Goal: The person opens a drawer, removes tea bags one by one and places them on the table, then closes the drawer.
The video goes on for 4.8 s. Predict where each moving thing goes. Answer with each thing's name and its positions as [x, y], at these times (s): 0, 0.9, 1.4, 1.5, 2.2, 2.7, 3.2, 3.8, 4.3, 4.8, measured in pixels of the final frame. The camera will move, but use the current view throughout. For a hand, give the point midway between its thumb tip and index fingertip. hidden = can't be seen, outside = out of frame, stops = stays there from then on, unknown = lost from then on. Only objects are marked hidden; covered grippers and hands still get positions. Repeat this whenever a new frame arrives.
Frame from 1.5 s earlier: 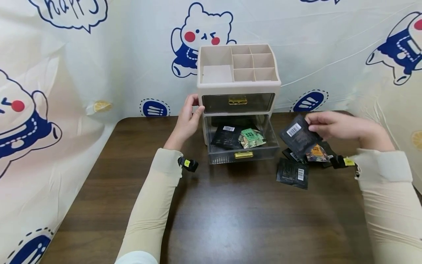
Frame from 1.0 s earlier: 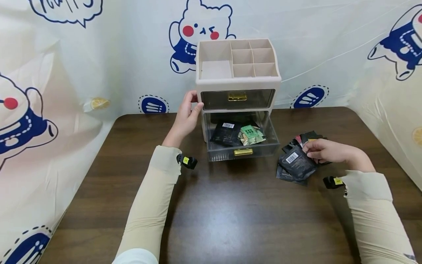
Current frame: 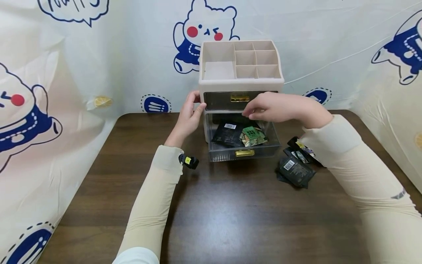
green-label tea bag: [254, 136] [254, 137] [256, 138] [257, 138] [257, 135] [260, 129] [288, 117] [309, 157] [306, 176] [306, 176]
right hand: [241, 117] [230, 127] [239, 130] [242, 132] [244, 124] [247, 116] [278, 103] [303, 144] [300, 149] [276, 118]

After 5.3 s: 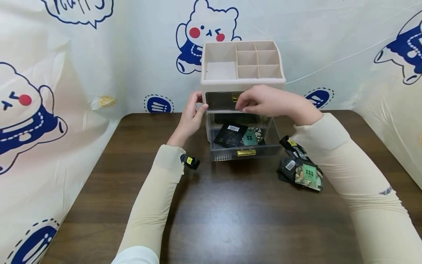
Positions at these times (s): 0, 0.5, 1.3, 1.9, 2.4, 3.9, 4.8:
black tea bag with barcode: [230, 136] [229, 136] [228, 138] [229, 139] hidden [311, 149] [309, 168]
right hand: [235, 111] [212, 130] [215, 140] [216, 135] unknown

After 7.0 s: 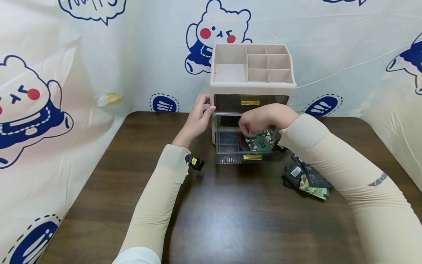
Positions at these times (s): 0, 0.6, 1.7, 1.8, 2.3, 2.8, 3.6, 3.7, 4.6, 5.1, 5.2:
teal-label tea bag: [260, 142] [262, 136] [321, 139] [330, 145] [345, 178] [352, 202] stops
right hand: [246, 131] [250, 118] [308, 122] [317, 129] [336, 163] [329, 153] [262, 117] [253, 121] [243, 131] [248, 130] [248, 130]

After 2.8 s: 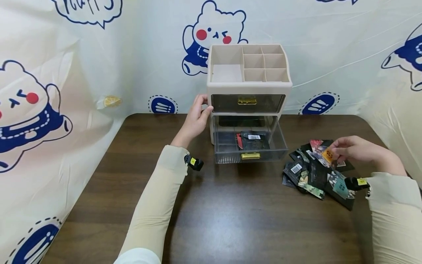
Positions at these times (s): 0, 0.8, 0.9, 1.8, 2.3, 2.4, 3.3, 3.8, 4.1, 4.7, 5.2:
black tea bag with barcode: [256, 141] [256, 141] [256, 141] [255, 141] [260, 139] [259, 138] [302, 123] [342, 146] [345, 170] [338, 178] [338, 178]
right hand: [326, 151] [259, 116] [250, 120] [240, 131] [245, 130] [245, 129] [299, 104] [346, 135] [349, 160] [351, 163] [326, 138]

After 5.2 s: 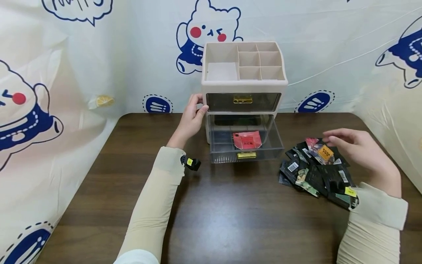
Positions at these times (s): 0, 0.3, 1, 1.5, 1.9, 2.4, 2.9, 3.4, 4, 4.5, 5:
red tea bag: [247, 141] [247, 141] [247, 141] [247, 141] [246, 141] [249, 140] [250, 137] [260, 120] [322, 134] [319, 165] [315, 163]
right hand: [321, 137] [297, 123] [240, 118] [233, 132] [233, 134] [235, 133] [238, 127] [255, 108] [323, 123] [322, 155] [317, 145]

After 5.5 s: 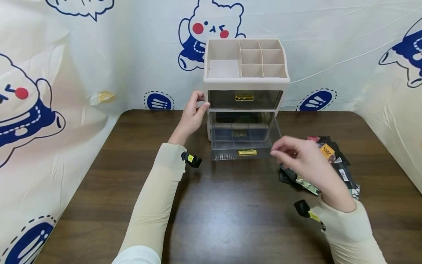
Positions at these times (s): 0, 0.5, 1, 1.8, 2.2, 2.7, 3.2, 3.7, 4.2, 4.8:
translucent drawer with gold handle: [246, 140] [246, 140] [241, 131] [241, 118] stops
translucent drawer with gold handle: hidden hidden hidden [237, 134] [237, 135] [237, 135] [242, 148] [242, 152] stops
right hand: [269, 152] [247, 157] [241, 142] [241, 120] [237, 135] [238, 133] [239, 156] [239, 159] [230, 137] [220, 141]

